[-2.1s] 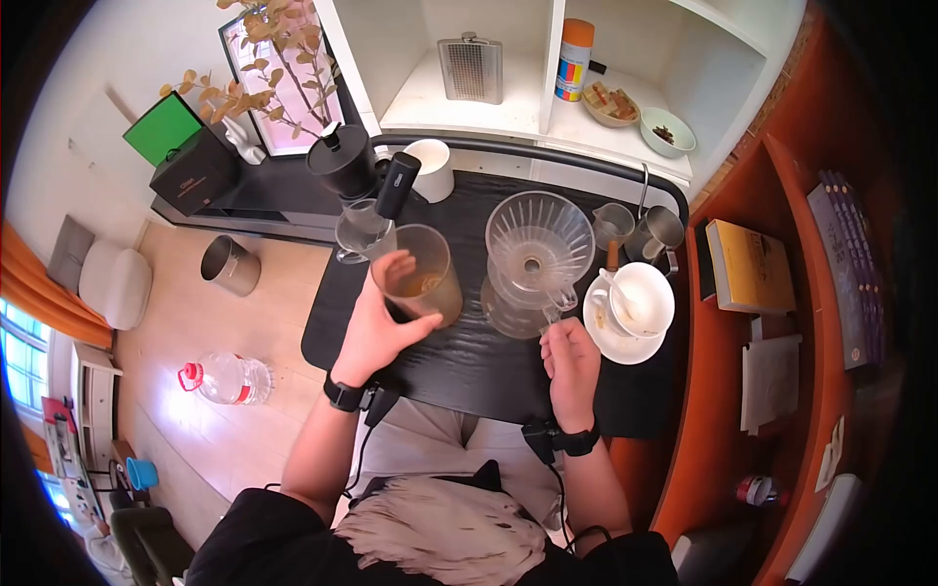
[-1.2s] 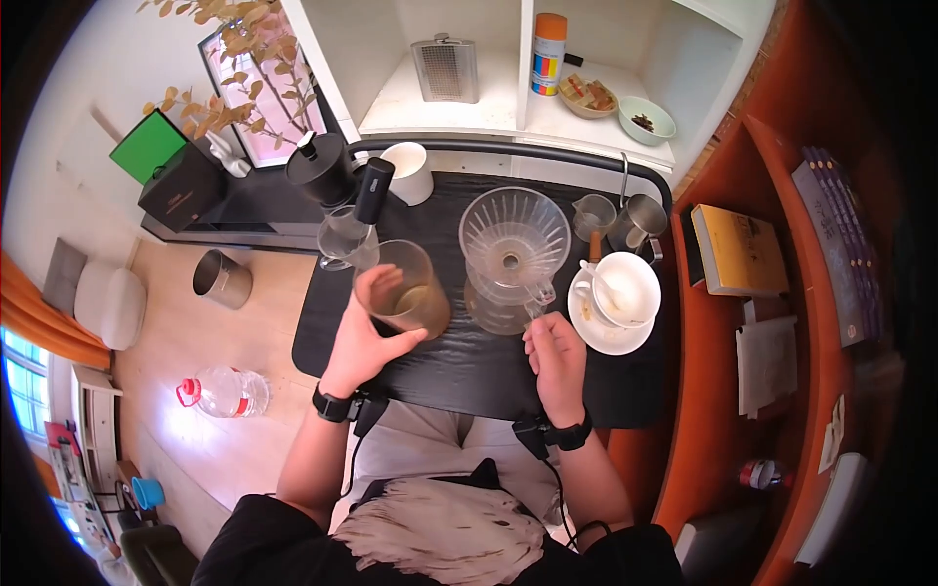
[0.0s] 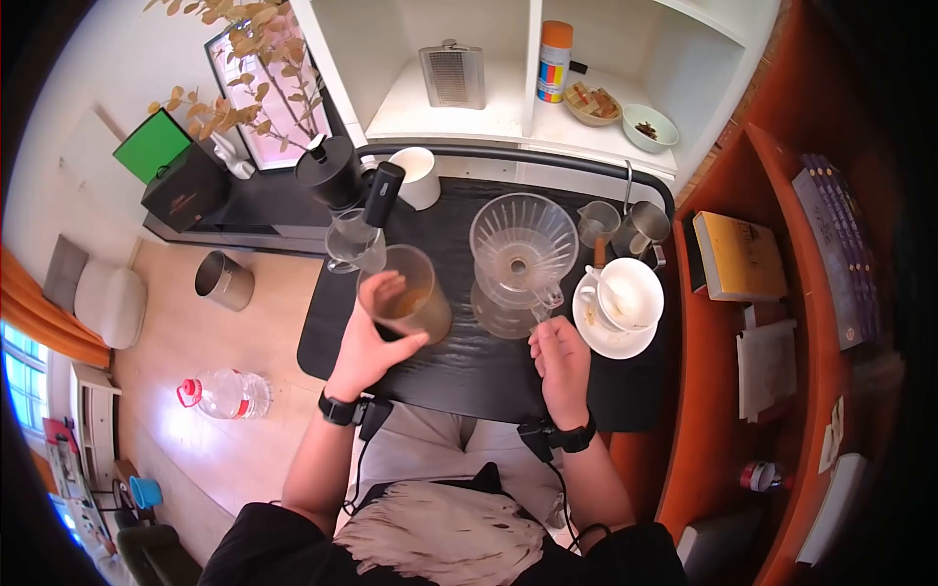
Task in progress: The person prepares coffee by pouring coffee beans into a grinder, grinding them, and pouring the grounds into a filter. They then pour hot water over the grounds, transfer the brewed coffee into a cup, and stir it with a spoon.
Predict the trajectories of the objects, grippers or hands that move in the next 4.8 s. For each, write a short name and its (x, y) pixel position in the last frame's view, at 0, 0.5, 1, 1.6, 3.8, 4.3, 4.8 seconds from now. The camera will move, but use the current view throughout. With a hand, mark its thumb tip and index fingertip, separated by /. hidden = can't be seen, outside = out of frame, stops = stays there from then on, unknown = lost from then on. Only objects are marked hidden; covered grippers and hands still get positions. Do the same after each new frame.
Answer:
tall clear plastic cup: (407, 294) (423, 293) (407, 286) (417, 294) (473, 175) (487, 173) (482, 169)
left hand: (428, 342)/(397, 276) (438, 336)/(406, 271) (427, 335)/(394, 270) (438, 343)/(406, 275) (426, 198)/(492, 132) (447, 191)/(523, 177) (435, 190)/(515, 163)

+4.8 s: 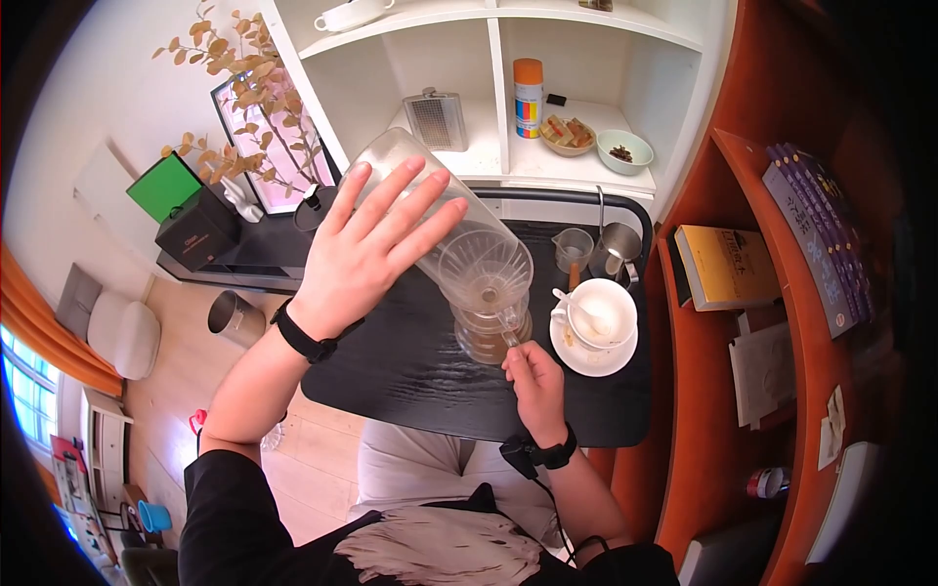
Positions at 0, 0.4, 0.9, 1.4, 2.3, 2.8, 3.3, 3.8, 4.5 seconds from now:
tall clear plastic cup: (435, 209) (432, 212) (422, 209) (418, 209) (421, 230) (418, 244) (364, 287) (411, 297) (433, 271)
left hand: (400, 230)/(461, 202) (394, 230)/(456, 200) (393, 231)/(446, 191) (385, 233)/(438, 189) (396, 253)/(429, 194) (413, 283)/(381, 209) (405, 318)/(337, 279) (439, 324)/(384, 292) (432, 332)/(433, 314)

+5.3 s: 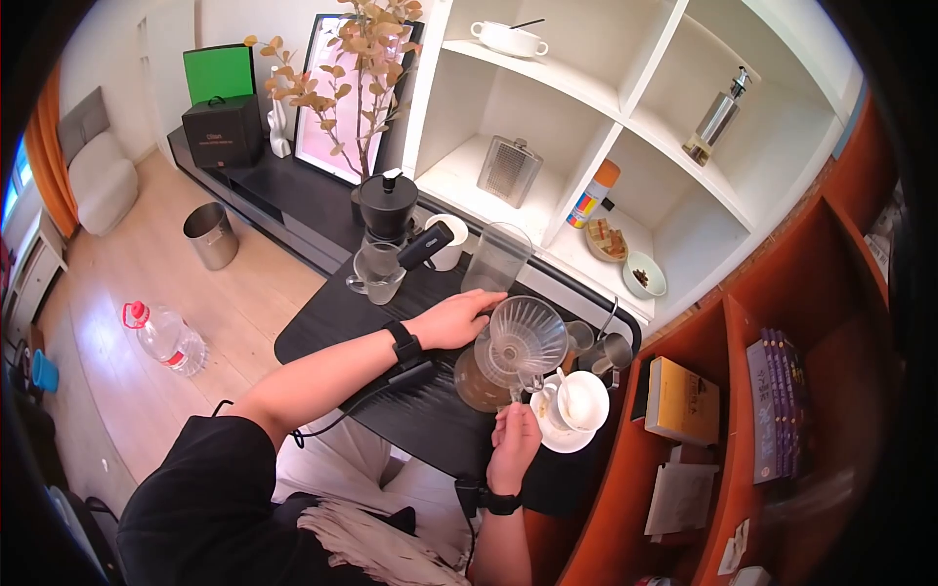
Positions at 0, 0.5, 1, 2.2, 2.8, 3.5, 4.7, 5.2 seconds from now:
tall clear plastic cup: (495, 264) (487, 247) stops
clear ribbed coffee dripper: (523, 341) (523, 341) (513, 316) (476, 260) (486, 257) (516, 230) (511, 201) (511, 201)
glass coffee server with handle: (485, 381) (485, 381) (478, 358) (458, 304) (460, 300) (464, 298) stops
left hand: (491, 319)/(504, 294) (483, 302)/(493, 283) (424, 352)/(427, 351) (479, 342)/(470, 342) (474, 339)/(462, 348) (468, 336)/(452, 347) stops
right hand: (517, 403)/(500, 420) (515, 403)/(499, 419) (492, 383)/(474, 399) (504, 290)/(489, 309) (520, 282)/(502, 302) (561, 256)/(537, 272) (600, 258)/(593, 265) (566, 346)/(591, 343)

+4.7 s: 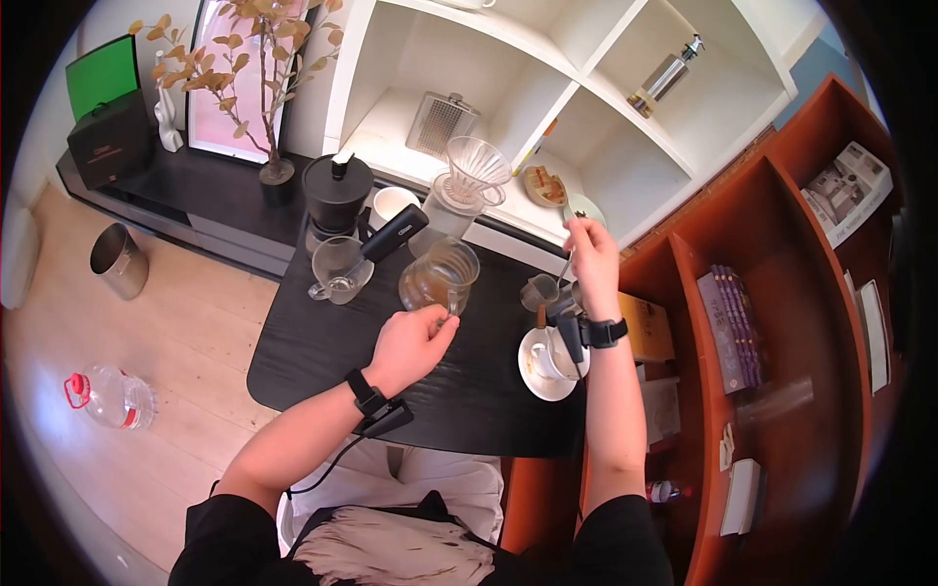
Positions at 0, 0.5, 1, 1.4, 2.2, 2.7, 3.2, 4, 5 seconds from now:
glass coffee server with handle: (438, 278) (440, 277) (439, 278) (438, 279) (438, 292) (422, 308) (417, 326) (430, 322) (408, 334)
small glass measuring cup with wooden handle: (539, 294) (537, 293) (535, 292) (516, 291) (521, 293) (513, 298) (485, 331) stops
left hand: (454, 322)/(445, 329) (454, 320)/(443, 328) (448, 312)/(431, 330) (443, 306)/(422, 327) (417, 298)/(411, 325) (393, 320)/(386, 348) (381, 335)/(379, 366) (393, 331)/(383, 361) (360, 317)/(362, 352)
right hand: (571, 220)/(561, 226) (540, 303)/(560, 295) (546, 321)/(552, 309) (525, 315)/(539, 306) (472, 346)/(516, 318) (473, 330)/(490, 312) (492, 389)/(503, 361) (508, 395)/(509, 391) (503, 397)/(503, 396)

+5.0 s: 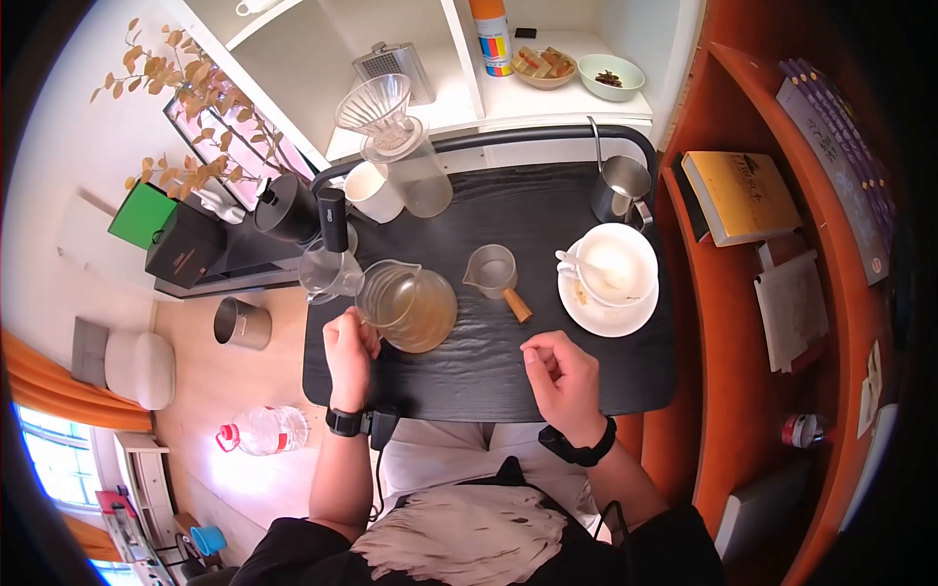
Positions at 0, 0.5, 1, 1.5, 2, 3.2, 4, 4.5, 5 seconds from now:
glass coffee server with handle: (409, 305) (406, 312) (408, 312) (405, 316) (413, 319) (428, 308) (419, 314) (420, 298) (409, 305)
left hand: (349, 307)/(358, 340) (345, 307)/(360, 346) (348, 304)/(364, 345) (344, 307)/(360, 348) (352, 311)/(366, 355) (365, 300)/(378, 348) (356, 305)/(372, 350) (361, 291)/(374, 335) (345, 291)/(360, 335)

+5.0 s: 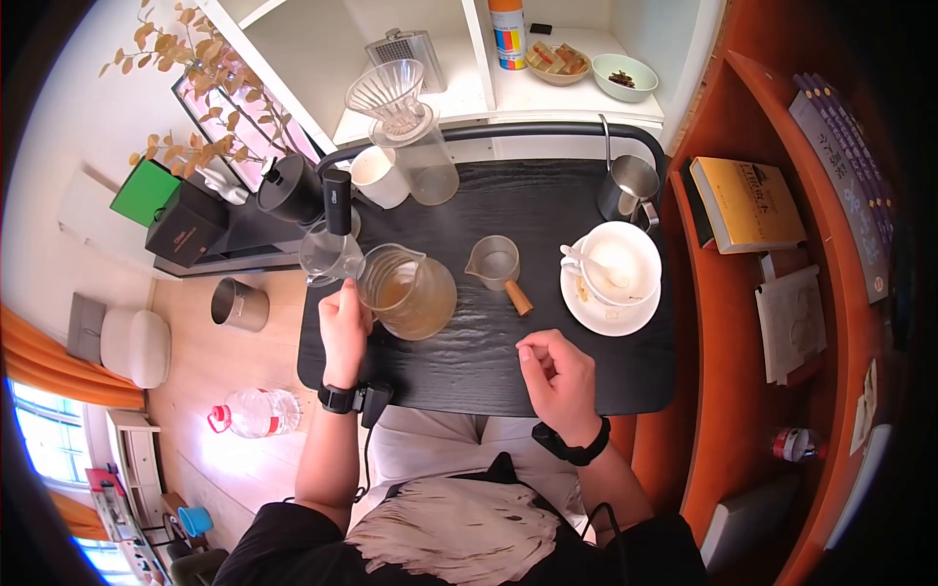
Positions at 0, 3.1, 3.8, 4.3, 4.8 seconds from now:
left hand: (346, 275)/(358, 319) (355, 291)/(365, 337) (356, 293)/(364, 340) (355, 282)/(367, 328) (343, 285)/(351, 330)

